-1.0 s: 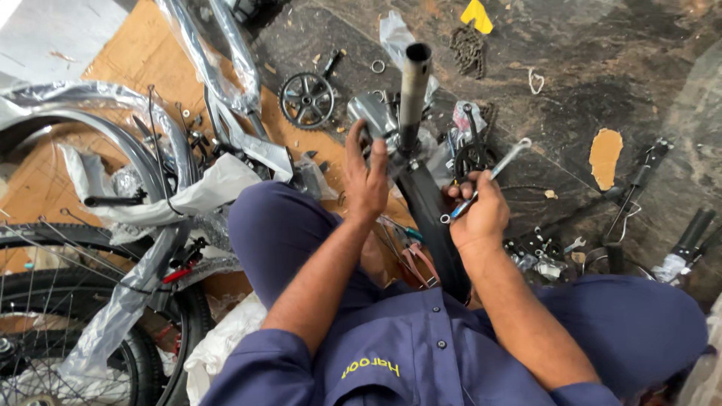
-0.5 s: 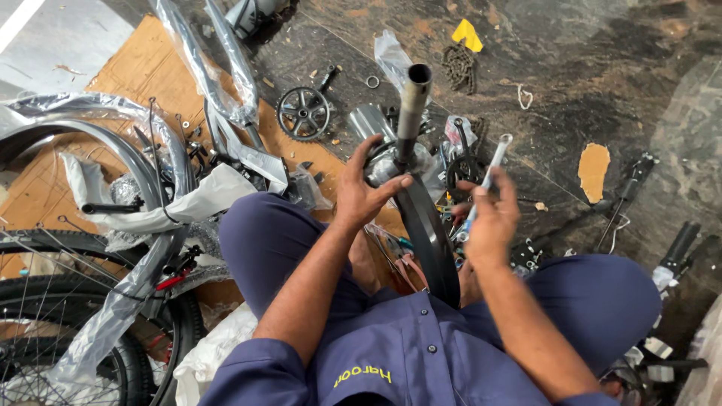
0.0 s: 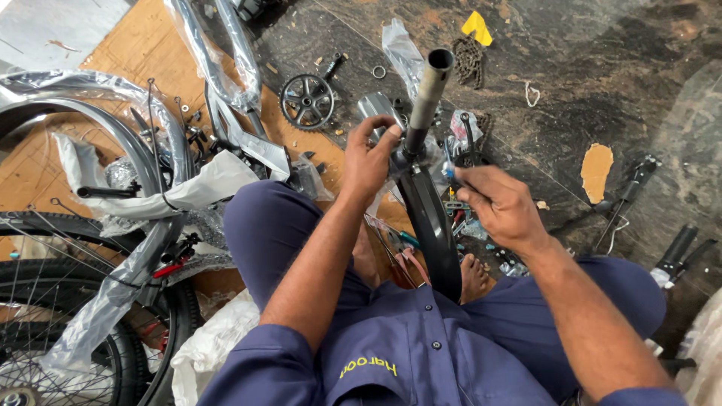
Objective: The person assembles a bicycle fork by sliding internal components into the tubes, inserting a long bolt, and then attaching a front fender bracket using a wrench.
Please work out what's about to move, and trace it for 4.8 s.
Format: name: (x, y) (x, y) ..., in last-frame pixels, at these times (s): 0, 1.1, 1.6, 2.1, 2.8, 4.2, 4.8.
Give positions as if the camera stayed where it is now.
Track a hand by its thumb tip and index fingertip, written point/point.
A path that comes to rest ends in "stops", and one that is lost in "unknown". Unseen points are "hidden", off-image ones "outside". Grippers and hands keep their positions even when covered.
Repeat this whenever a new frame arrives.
silver ring wrench: (460, 176) (488, 135) (467, 168) (494, 135) (495, 140) (492, 143) (493, 145)
right hand: (460, 192)/(464, 182) (423, 178)/(459, 159) (417, 182)/(448, 175) (419, 176)/(461, 163) (431, 182)/(472, 169) (428, 187)/(464, 170) (426, 187)/(462, 171)

